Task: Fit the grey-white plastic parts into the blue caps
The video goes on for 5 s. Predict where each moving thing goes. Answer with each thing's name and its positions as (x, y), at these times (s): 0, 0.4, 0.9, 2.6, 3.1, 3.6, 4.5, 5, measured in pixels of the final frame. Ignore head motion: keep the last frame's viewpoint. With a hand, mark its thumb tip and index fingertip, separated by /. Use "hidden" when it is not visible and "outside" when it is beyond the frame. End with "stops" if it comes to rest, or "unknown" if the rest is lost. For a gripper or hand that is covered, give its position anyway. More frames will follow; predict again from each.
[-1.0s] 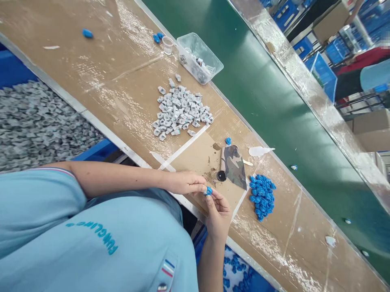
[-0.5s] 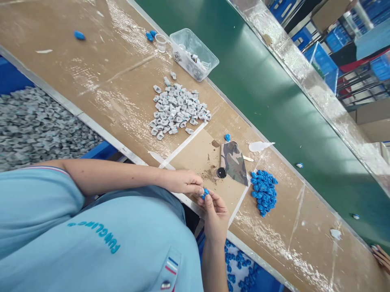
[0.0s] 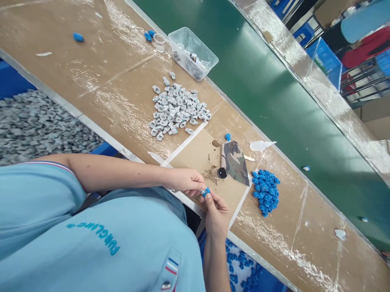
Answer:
blue plastic cap: (206, 191) (209, 192) (208, 193) (250, 112) stops
grey-white plastic part: (203, 192) (206, 190) (205, 190) (249, 105) stops
blue plastic cap: hidden hidden hidden (258, 198) (230, 190) (228, 184) (222, 173) (210, 180)
grey-white plastic part: hidden hidden hidden (190, 123) (198, 164) (203, 176) stops
left hand: (209, 190)/(197, 195) (206, 191)/(201, 194) (200, 189)/(207, 192) (191, 132)/(194, 129) (198, 164)/(204, 163) (207, 180)/(209, 174) (206, 182)/(207, 173) (206, 184)/(207, 176)
right hand: (207, 195)/(207, 190) (207, 196)/(208, 190) (205, 199)/(207, 193) (251, 197)/(261, 193) (229, 192)/(236, 186) (229, 187)/(233, 179) (228, 179)/(227, 173) (214, 185)/(216, 179)

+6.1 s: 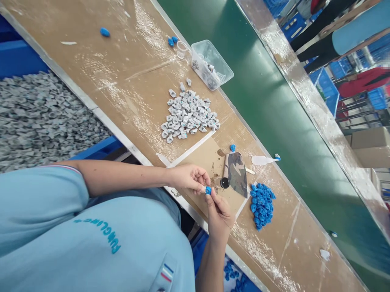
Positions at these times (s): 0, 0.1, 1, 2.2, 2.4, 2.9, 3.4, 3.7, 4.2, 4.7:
blue plastic cap: (208, 191) (209, 190) (228, 196) (265, 137) stops
grey-white plastic part: (205, 191) (206, 190) (226, 193) (263, 138) stops
blue plastic cap: hidden hidden hidden (249, 213) (238, 202) (229, 198) (230, 199) (235, 196) (231, 187) (226, 185)
left hand: (209, 195)/(208, 186) (209, 194)/(209, 186) (209, 191)/(209, 185) (183, 140)/(183, 138) (184, 140)/(183, 144) (214, 185)/(213, 182) (209, 191)/(211, 181) (208, 186)/(212, 182) stops
right hand: (207, 196)/(209, 189) (207, 196)/(209, 189) (214, 204)/(218, 195) (244, 214)/(252, 214) (234, 204)/(240, 202) (224, 199)/(232, 195) (225, 201)/(231, 195) (233, 199)/(236, 196) (232, 192)/(234, 185) (230, 191)/(227, 184)

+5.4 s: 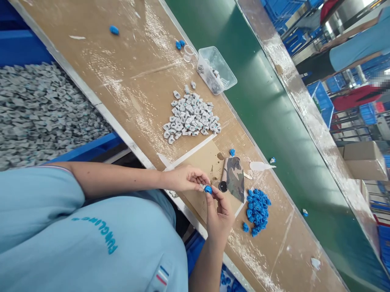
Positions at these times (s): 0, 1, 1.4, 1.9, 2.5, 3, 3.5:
blue plastic cap: (208, 190) (205, 193) (206, 194) (211, 193) (269, 141) (255, 198) (237, 203)
grey-white plastic part: (204, 188) (203, 192) (203, 193) (209, 191) (230, 194) (253, 198) (234, 203)
left hand: (204, 193)/(209, 186) (205, 199)/(207, 189) (206, 198)/(209, 189) (208, 195)/(208, 185) (257, 139)/(258, 136) (245, 195)/(240, 187) (234, 203)/(231, 197)
right hand: (208, 194)/(210, 188) (203, 200)/(205, 193) (204, 198)/(206, 192) (210, 208)/(216, 199) (250, 236)/(251, 233) (235, 206)/(247, 195) (227, 206)/(235, 197)

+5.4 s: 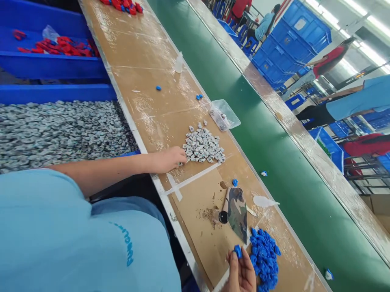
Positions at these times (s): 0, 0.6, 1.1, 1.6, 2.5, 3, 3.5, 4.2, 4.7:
blue plastic cap: (238, 251) (229, 232) (232, 245) (232, 223) (227, 217) (211, 215) (207, 218) (209, 221) (273, 178)
grey-white plastic part: (182, 163) (209, 202) (206, 205) (206, 200) (209, 205) (208, 209) (206, 212) (212, 215) (237, 191)
left hand: (179, 164)/(183, 167) (206, 211)/(209, 205) (205, 215)/(208, 215) (206, 211)/(208, 212) (208, 213)/(214, 212) (206, 219)/(214, 217) (206, 226)/(211, 218) (207, 226)/(210, 218) (249, 166)/(251, 165)
right hand: (232, 252)/(240, 247) (227, 241)/(233, 231) (237, 246)/(230, 243) (230, 232)/(235, 224) (228, 228)/(231, 222) (211, 225)/(213, 218) (205, 229)/(207, 223) (204, 231)/(208, 221) (262, 290)/outside

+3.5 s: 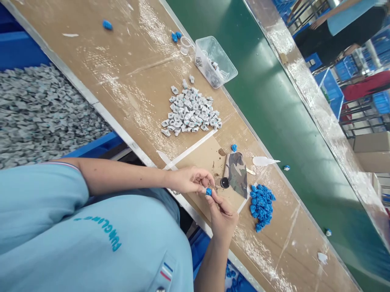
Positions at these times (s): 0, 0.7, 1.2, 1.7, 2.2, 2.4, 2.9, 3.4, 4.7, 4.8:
blue plastic cap: (209, 191) (212, 193) (287, 140) (273, 135) stops
grey-white plastic part: (206, 191) (214, 193) (242, 163) (271, 131) stops
blue plastic cap: hidden hidden (260, 222) (254, 229) (246, 205) (240, 197) (229, 185) (229, 185) (213, 195) (212, 195)
grey-white plastic part: hidden hidden hidden hidden hidden hidden hidden (195, 149) (210, 194) (209, 194)
left hand: (209, 195)/(213, 187) (210, 195)/(212, 187) (249, 129)/(251, 127) (250, 123)/(256, 119) (179, 139)/(178, 137) (179, 135)/(178, 139) (180, 136)/(181, 140) (193, 150)/(200, 150) (211, 197)/(216, 189) (211, 197)/(215, 188)
right hand: (208, 197)/(210, 191) (208, 199)/(210, 190) (259, 227)/(258, 228) (251, 223)/(255, 217) (241, 207)/(248, 203) (238, 201)/(244, 195) (231, 190)/(231, 185) (231, 191)/(231, 184) (213, 201)/(214, 194) (212, 201)/(212, 195)

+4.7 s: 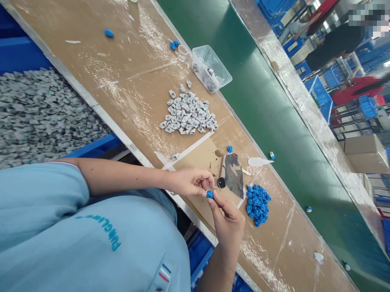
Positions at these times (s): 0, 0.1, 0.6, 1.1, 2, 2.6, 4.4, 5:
blue plastic cap: (210, 195) (209, 195) (207, 196) (212, 195) (215, 197) (217, 197) (261, 133) (261, 133)
grey-white plastic part: (207, 194) (206, 194) (205, 195) (210, 195) (215, 198) (218, 198) (257, 133) (257, 133)
grey-white plastic part: (174, 157) (174, 157) (174, 157) (174, 157) (174, 157) (174, 157) (175, 157) (200, 173)
left hand: (207, 197)/(212, 189) (207, 197)/(211, 188) (206, 200)/(207, 191) (208, 197)/(207, 189) (211, 198)/(203, 196) (211, 196)/(201, 197) (175, 161)/(181, 160) (201, 177)/(205, 173)

